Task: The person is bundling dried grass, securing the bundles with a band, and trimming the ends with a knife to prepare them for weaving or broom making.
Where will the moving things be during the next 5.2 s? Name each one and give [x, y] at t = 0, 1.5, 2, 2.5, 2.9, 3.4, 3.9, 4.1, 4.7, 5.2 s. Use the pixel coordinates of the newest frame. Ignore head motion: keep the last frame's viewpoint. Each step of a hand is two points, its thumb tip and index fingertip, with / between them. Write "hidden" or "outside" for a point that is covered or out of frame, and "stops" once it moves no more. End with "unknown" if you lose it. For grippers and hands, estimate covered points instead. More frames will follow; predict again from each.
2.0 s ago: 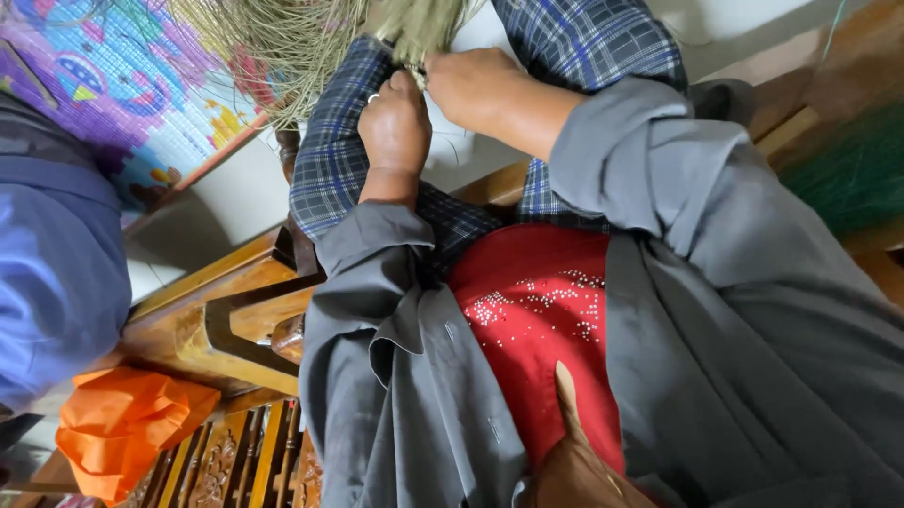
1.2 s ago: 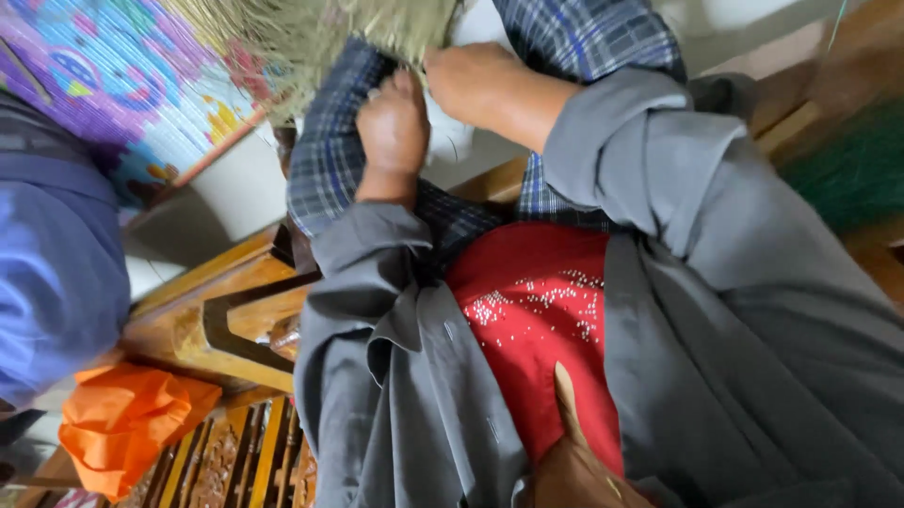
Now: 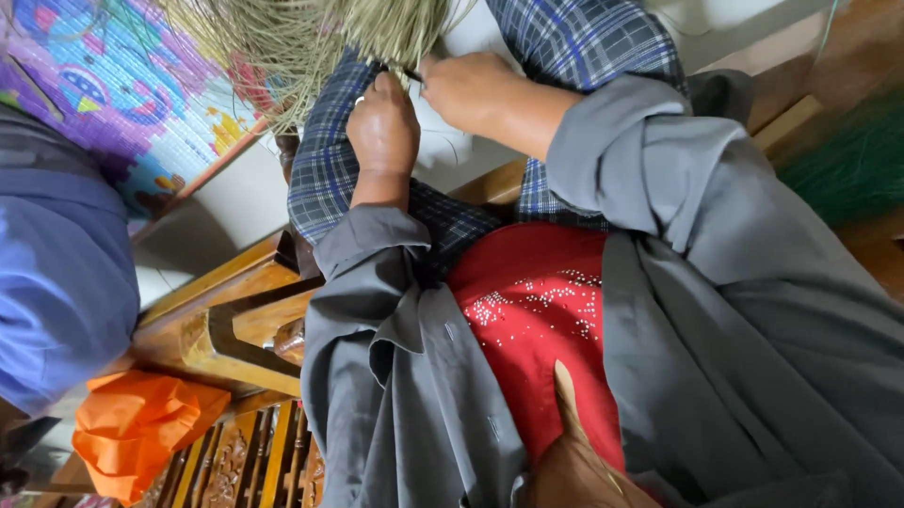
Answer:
bundle of dried grass: [395, 31] [384, 37] [388, 34] [392, 43] [392, 47] [393, 46] [385, 42] [370, 43] stops
black-handled knife: [414, 76] [461, 87] [469, 61] [467, 105] [439, 86] [431, 84] [416, 80] [388, 70] [383, 75] [417, 70]
left hand: [397, 86]/[392, 99] [396, 73]/[387, 85] [403, 70]/[400, 77] [405, 71]/[393, 81] [404, 76]/[394, 89] [406, 83]/[402, 92] [400, 85]/[396, 98] [394, 78]/[397, 85] [389, 79]/[388, 95] [393, 75]/[392, 92]
right hand: [428, 94]/[440, 77] [469, 99]/[483, 99] [456, 76]/[471, 61] [466, 119]/[466, 97] [456, 110]/[451, 80] [487, 112]/[420, 79] [465, 103]/[402, 71] [448, 92]/[382, 65] [442, 87]/[373, 66] [452, 104]/[416, 56]

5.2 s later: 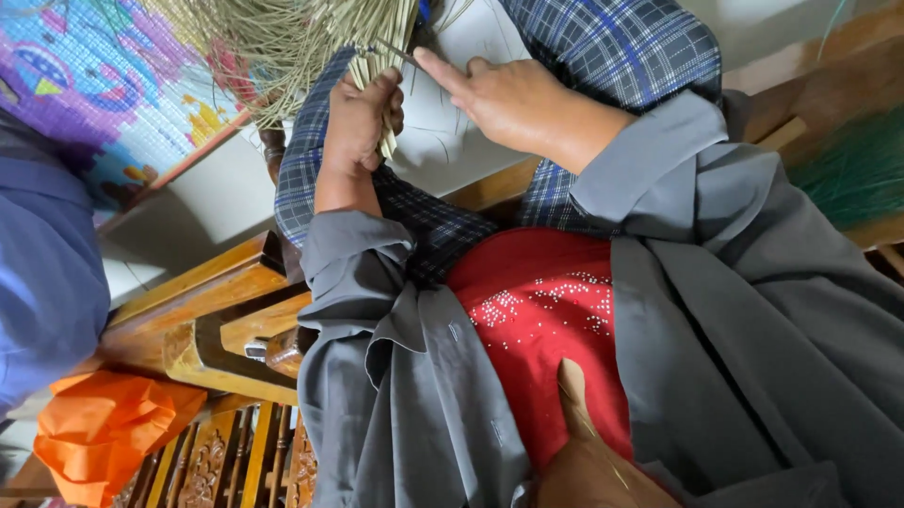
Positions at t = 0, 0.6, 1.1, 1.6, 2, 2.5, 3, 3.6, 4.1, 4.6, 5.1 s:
bundle of dried grass: [374, 37] [393, 34] [405, 22] [410, 35] [417, 31] [417, 35] [403, 32] [398, 19] [380, 13] [380, 22] [386, 25]
black-handled knife: [421, 65] [428, 59] [420, 54] [424, 69] [423, 67] [430, 73] [423, 74] [414, 74] [416, 55] [455, 81] [449, 87]
left hand: [393, 68]/[393, 86] [387, 89]/[384, 91] [396, 72]/[389, 71] [395, 81]/[392, 73] [399, 76]/[396, 78] [404, 83]/[404, 75] [394, 91]/[395, 99] [400, 90]/[387, 87] [388, 63]/[382, 69] [393, 56]/[387, 74] [401, 62]/[398, 76]
right hand: [455, 102]/[420, 50] [463, 85]/[417, 39] [466, 80]/[419, 44] [495, 88]/[428, 59] [466, 92]/[425, 61] [456, 92]/[430, 64] [460, 91]/[413, 60] [467, 91]/[411, 59] [462, 94]/[417, 45] [460, 78]/[453, 61] [407, 59]/[420, 86]

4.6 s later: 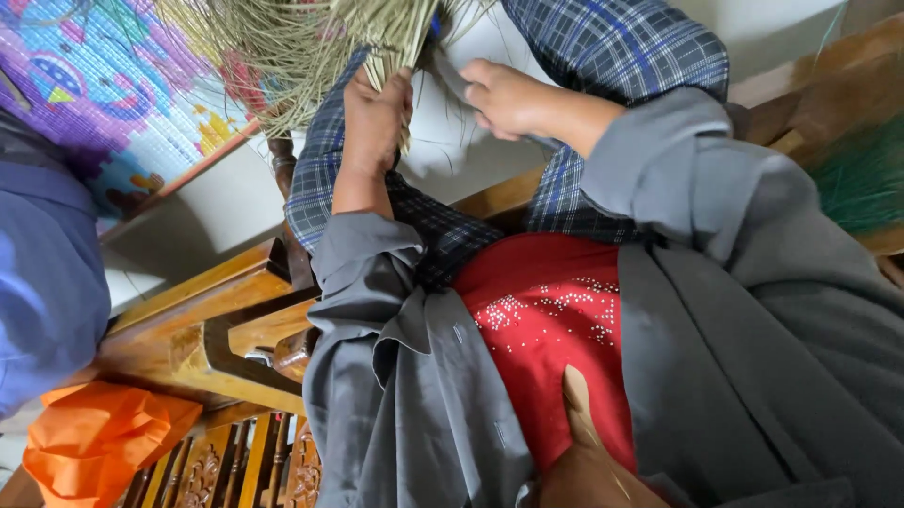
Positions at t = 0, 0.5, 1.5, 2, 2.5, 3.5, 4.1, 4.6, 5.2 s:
bundle of dried grass: [394, 35] [399, 38] [408, 34] [415, 36] [415, 31] [423, 39] stops
black-handled knife: [465, 92] [459, 97] [469, 92] [478, 97] [478, 100] [484, 104] stops
left hand: [406, 68]/[400, 85] [413, 73]/[410, 86] [425, 64]/[426, 68] [437, 81]/[436, 89] [429, 80]/[427, 80] [442, 89]/[445, 93] [437, 89]/[432, 88] [450, 95]/[447, 106] [439, 92]/[434, 90]
right hand: [470, 88]/[462, 73] [419, 70]/[430, 97] [428, 56]/[450, 89] [430, 54]/[449, 90] [425, 50]/[457, 91] [431, 64]/[460, 99] [437, 57]/[462, 90] [439, 69]/[465, 98] [435, 58]/[465, 92]

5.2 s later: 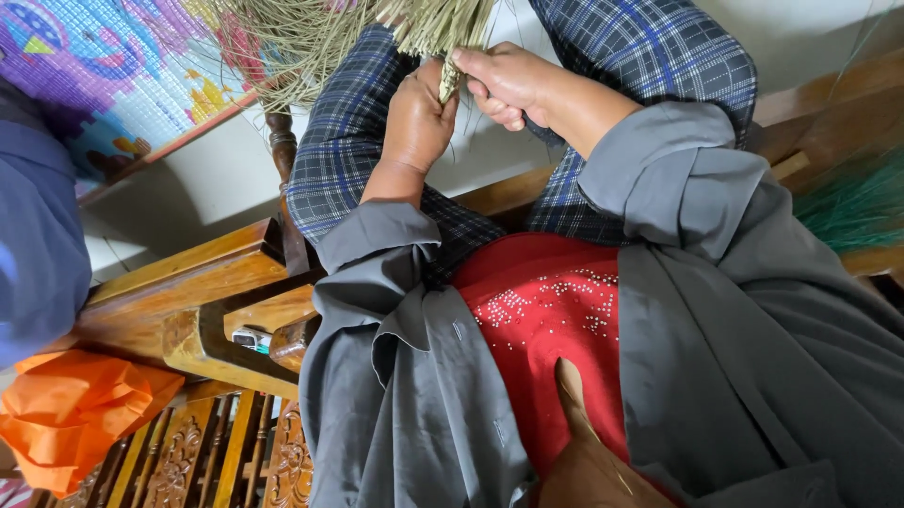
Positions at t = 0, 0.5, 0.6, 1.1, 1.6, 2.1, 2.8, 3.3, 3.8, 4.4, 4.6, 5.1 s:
bundle of dried grass: [444, 25] [447, 30] [445, 31] [448, 34] [449, 31] [453, 32] [455, 34] [457, 29] [459, 29] [480, 27] [478, 28] [468, 25]
black-handled knife: [503, 103] [505, 103] [504, 105] [506, 104] [508, 104] [508, 99] [511, 95] [514, 98] [514, 97] [536, 92] [516, 98] [492, 93]
short stub of grass stems: hidden hidden hidden hidden hidden hidden hidden hidden hidden [454, 65] [429, 63] [438, 72]
left hand: [452, 84]/[447, 83] [457, 95]/[455, 104] [456, 94]/[455, 98] [456, 104]/[457, 95] [459, 103]/[460, 102] [457, 107]/[458, 83] [462, 114]/[459, 83] [455, 98]/[458, 76] [457, 101]/[456, 82] [451, 81]/[443, 60] [437, 69]/[444, 58] [461, 74]/[464, 78]
right hand: [451, 51]/[481, 90] [452, 61]/[482, 95] [450, 59]/[482, 95] [460, 71]/[486, 96] [457, 67]/[486, 98] [459, 65]/[487, 92] [470, 69]/[490, 92] [462, 42]/[495, 86] [470, 66]/[490, 89] [482, 36]/[505, 87] [471, 56]/[503, 107] [459, 54]/[475, 92]

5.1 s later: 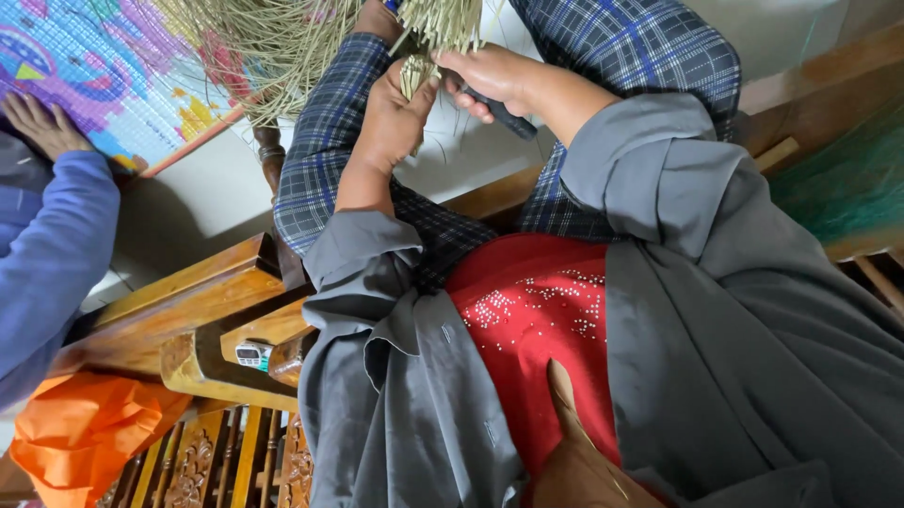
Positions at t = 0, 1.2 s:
bundle of dried grass: [442, 25] outside
black-handled knife: [472, 93] [483, 144]
short stub of grass stems: [414, 75] [359, 56]
left hand: [438, 76]/[441, 79] [379, 53]/[384, 60]
right hand: [435, 55]/[454, 92] [450, 109]/[457, 147]

